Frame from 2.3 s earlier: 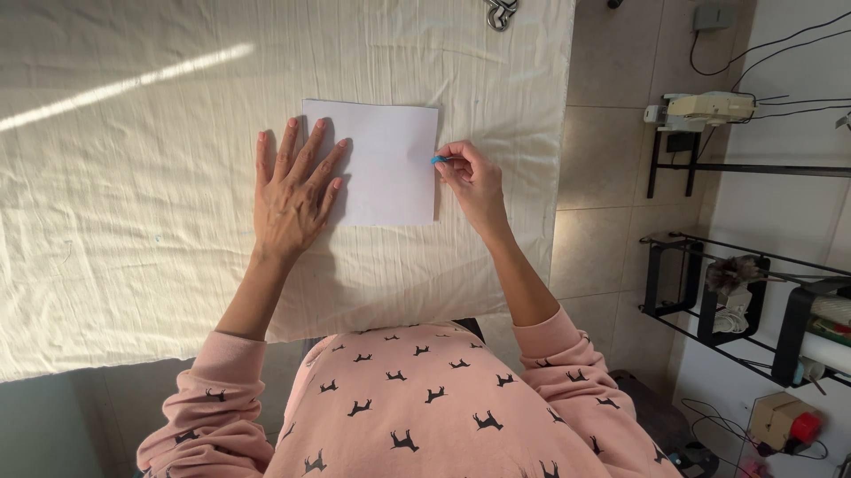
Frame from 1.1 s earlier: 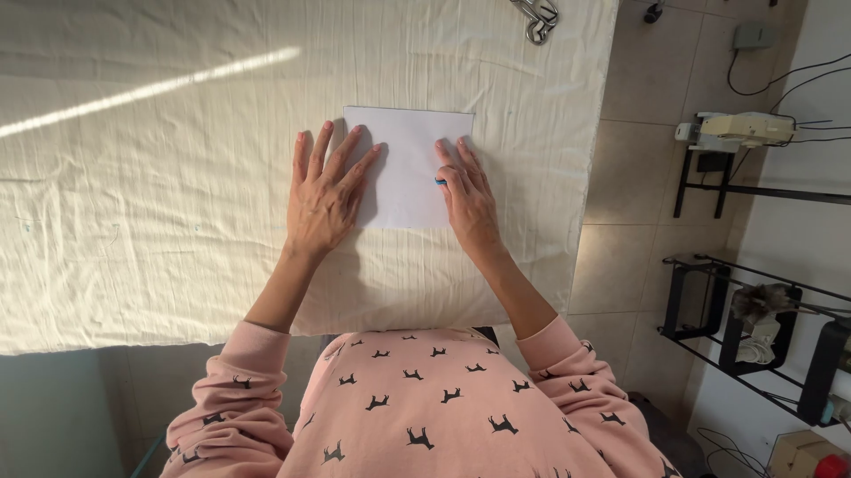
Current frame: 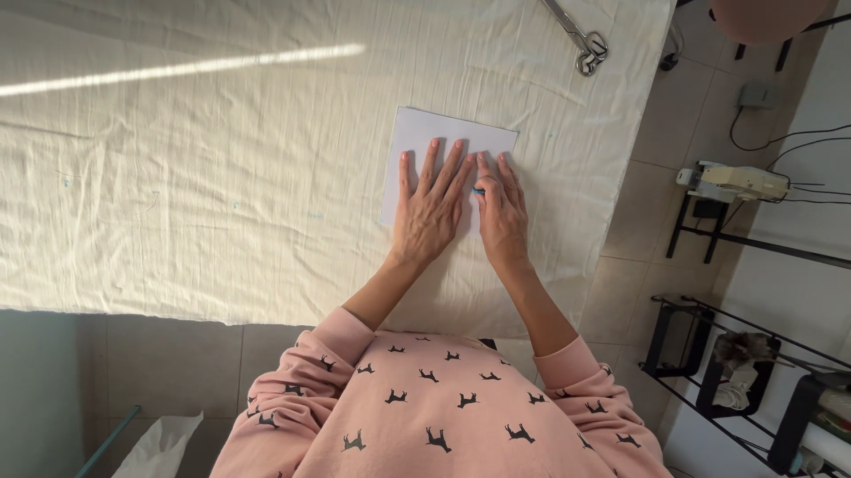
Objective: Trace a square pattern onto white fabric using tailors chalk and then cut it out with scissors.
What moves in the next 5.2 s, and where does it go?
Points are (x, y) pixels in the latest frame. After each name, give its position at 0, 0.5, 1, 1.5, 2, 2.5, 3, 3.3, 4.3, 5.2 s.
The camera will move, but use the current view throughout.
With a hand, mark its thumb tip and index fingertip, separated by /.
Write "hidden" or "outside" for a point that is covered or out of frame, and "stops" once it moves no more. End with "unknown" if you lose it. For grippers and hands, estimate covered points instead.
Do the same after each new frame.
blue tailor's chalk: (479, 193) (402, 99) (397, 90) (415, 104) (425, 106) (455, 114) (496, 123) (516, 132) (391, 164) (487, 187)
left hand: (458, 192)/(472, 153) (458, 192)/(462, 152) (459, 192)/(456, 150) (430, 163)/(413, 124) (430, 158)/(414, 122) (432, 157)/(441, 112) (431, 159)/(440, 112) (432, 164)/(441, 113) (451, 227)/(443, 188) (416, 188)/(390, 155)
right hand: (476, 188)/(478, 187) (400, 103)/(400, 98) (400, 90)/(399, 90) (417, 103)/(416, 102) (429, 105)/(426, 107) (456, 113)/(455, 116) (497, 124)/(494, 124) (514, 131)/(514, 128) (392, 169)/(390, 165) (484, 188)/(483, 183)

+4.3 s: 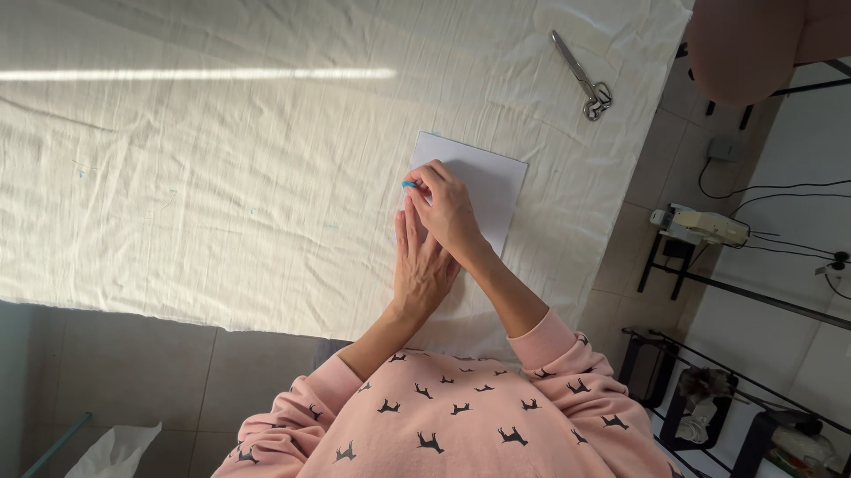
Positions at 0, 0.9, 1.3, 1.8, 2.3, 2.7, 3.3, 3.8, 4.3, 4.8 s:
white square paper pattern: (463, 197) (465, 207) (312, 168) (327, 166) (335, 162) (335, 161) (333, 161) (329, 161) (321, 156) (321, 156)
blue tailor's chalk: (410, 185) (498, 214) (551, 244) (454, 227) (422, 227) (375, 221) (374, 221) (372, 220) (369, 219) (286, 80)
left hand: (460, 249)/(457, 211) (432, 209)/(410, 176) (283, 173)/(250, 132) (261, 138)/(264, 142) (272, 134)/(277, 138) (272, 137)/(277, 138) (271, 138)/(274, 134) (259, 135)/(254, 105) (289, 144)/(309, 116) (305, 163)/(324, 135)
right hand: (409, 189)/(408, 185) (496, 215)/(496, 210) (547, 243)/(546, 238) (455, 227)/(454, 224) (418, 224)/(415, 223) (368, 218)/(370, 218) (369, 216)/(370, 215) (366, 215)/(367, 213) (361, 214)/(363, 214) (288, 90)/(286, 79)

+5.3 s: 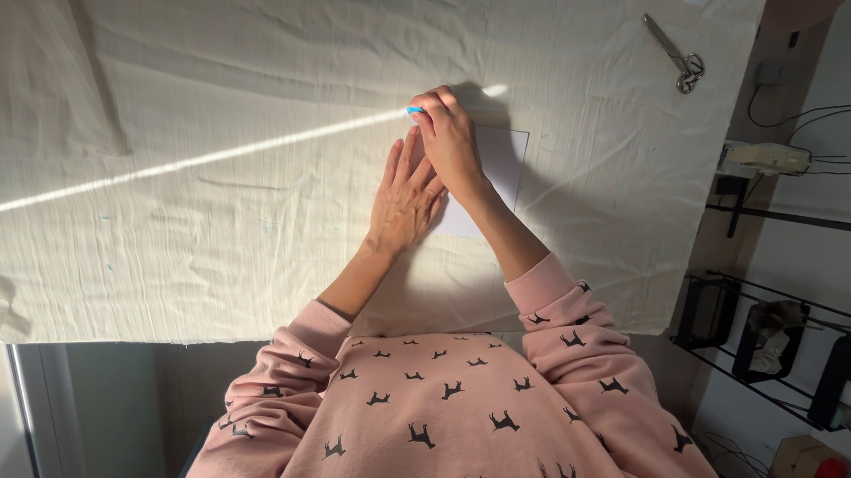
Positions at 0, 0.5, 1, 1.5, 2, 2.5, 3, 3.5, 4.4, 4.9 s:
white square paper pattern: (467, 179) (467, 179) (467, 179) (467, 179) (467, 179) (467, 179) (467, 179) (467, 179) (379, 177) (337, 171)
blue tailor's chalk: (415, 110) (441, 117) (448, 119) (472, 122) (506, 127) (509, 142) (410, 202) (405, 211) (547, 191) (448, 200)
left hand: (447, 188)/(457, 159) (445, 186)/(452, 164) (442, 195)/(456, 161) (465, 193)/(452, 128) (472, 194)/(470, 125) (459, 195)/(466, 128) (410, 173)/(440, 147) (411, 174)/(440, 145) (339, 179)/(303, 129) (294, 169)/(261, 118)
right hand: (414, 113)/(414, 106) (439, 117)/(438, 114) (450, 122)/(451, 116) (474, 122)/(474, 121) (507, 127)/(507, 127) (510, 144)/(512, 142) (410, 201)/(413, 200) (406, 209)/(409, 206) (547, 195)/(546, 191) (449, 201)/(448, 194)

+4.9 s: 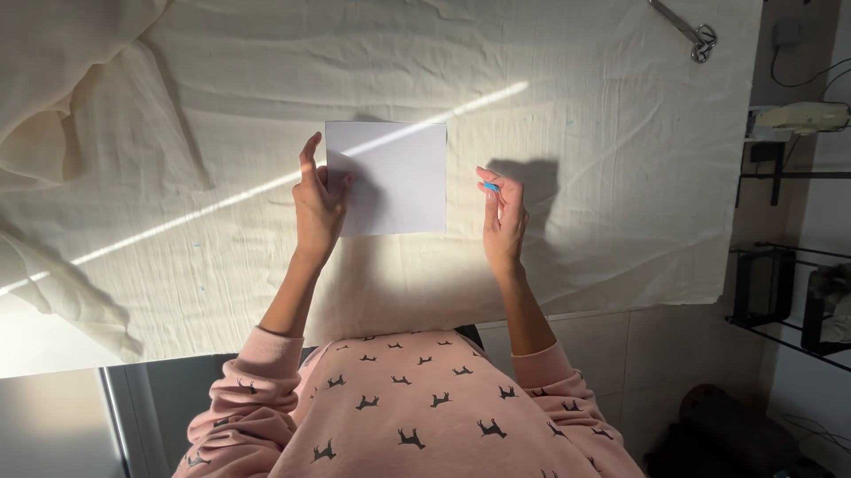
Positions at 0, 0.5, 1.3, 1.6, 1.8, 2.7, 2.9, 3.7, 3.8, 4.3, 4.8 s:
blue tailor's chalk: (491, 187) (476, 162) (474, 158) (427, 169) (416, 169) (414, 169) (413, 170) (414, 172) (411, 170) (347, 136) (317, 124)
left hand: (349, 180)/(319, 139) (345, 176)/(319, 143) (346, 176)/(322, 150) (345, 176)/(322, 148) (344, 175)/(319, 143) (327, 170)/(306, 135) (326, 170)/(307, 135) (392, 170)/(399, 141) (396, 169)/(407, 138) (394, 176)/(393, 144) (394, 180)/(394, 144)
right hand: (493, 188)/(491, 182) (477, 161)/(474, 160) (473, 159)/(468, 157) (427, 165)/(424, 166) (416, 165)/(413, 166) (412, 167)/(410, 169) (411, 167)/(408, 169) (410, 169)/(409, 169) (408, 169)/(408, 170) (348, 144)/(348, 134) (320, 128)/(318, 123)

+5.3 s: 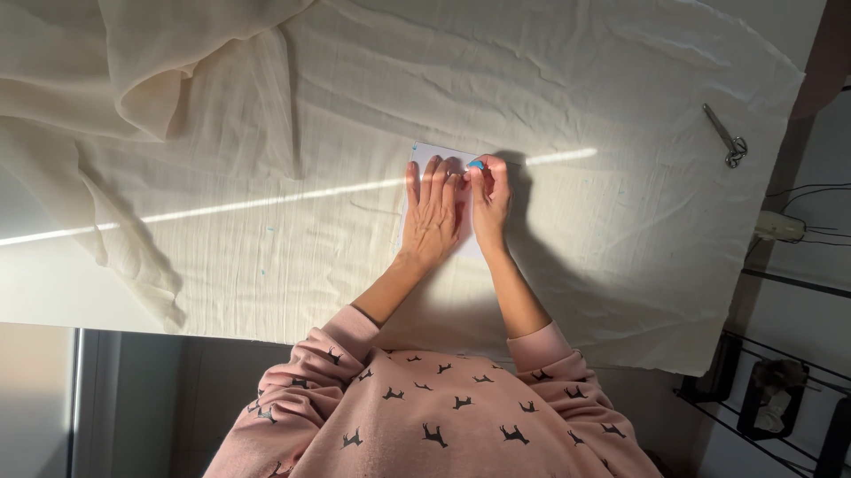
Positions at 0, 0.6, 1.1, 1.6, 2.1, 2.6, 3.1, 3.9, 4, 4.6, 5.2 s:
white square paper pattern: (459, 204) (459, 204) (459, 204) (459, 204) (459, 204) (459, 204) (459, 204) (457, 204) (457, 202) (465, 204) (371, 177)
blue tailor's chalk: (476, 166) (416, 214) (403, 223) (460, 144) (454, 142) (461, 150) (491, 155) (517, 186) (510, 194) (520, 204) (425, 169)
large white fabric: (386, 186) (386, 186) (386, 186) (386, 186) (386, 186) (386, 186) (386, 186) (386, 186) (386, 186) (383, 165) (307, 241)
left hand: (464, 203)/(457, 179) (427, 195)/(433, 178) (428, 196)/(430, 178) (432, 194)/(435, 181) (423, 192)/(431, 179) (423, 188)/(427, 178) (444, 217)/(471, 170) (446, 221)/(464, 169) (451, 223)/(465, 167) (160, 49)/(192, 31) (256, 102)/(273, 83)
right hand: (477, 168)/(473, 165) (417, 217)/(423, 205) (406, 229)/(407, 221) (464, 147)/(463, 139) (456, 147)/(455, 146) (463, 145)/(458, 148) (493, 154)/(489, 154) (515, 189)/(519, 182) (509, 196)/(513, 191) (518, 210)/(520, 203) (427, 174)/(429, 166)

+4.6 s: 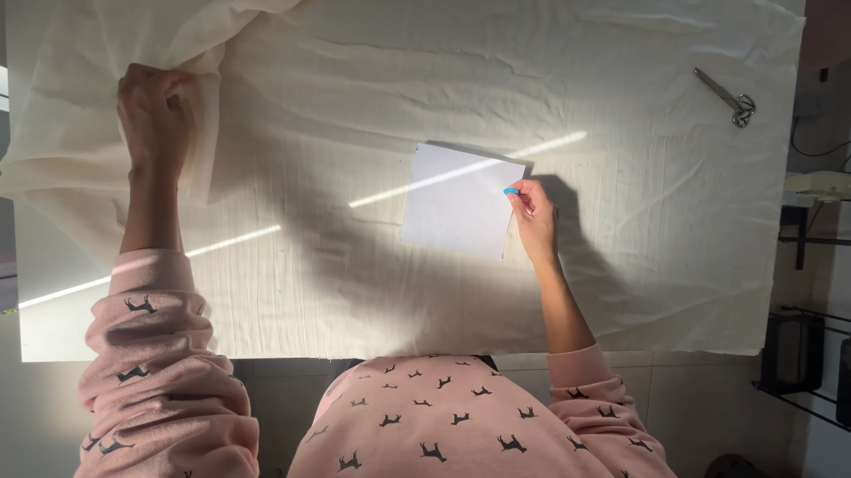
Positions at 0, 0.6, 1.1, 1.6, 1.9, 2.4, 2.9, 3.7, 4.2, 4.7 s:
white square paper pattern: (461, 200) (363, 186) (338, 181) (341, 184) (338, 188) (343, 195) (342, 194) stops
blue tailor's chalk: (512, 191) (410, 170) (385, 160) (393, 167) (394, 168) (396, 178) (407, 173) (374, 216) (363, 216) (399, 227)
large white fabric: (372, 173) (298, 244) stops
left hand: (166, 100)/(190, 81) (250, 132)/(261, 113) (284, 192)/(298, 164) (292, 208)/(306, 172) stops
right hand: (511, 198)/(512, 191) (413, 174)/(414, 166) (385, 167)/(387, 160) (394, 172)/(395, 165) (394, 172)/(396, 165) (394, 180)/(398, 175) (406, 177)/(407, 172) (372, 211)/(372, 214) (360, 214)/(362, 215) (400, 225)/(399, 226)

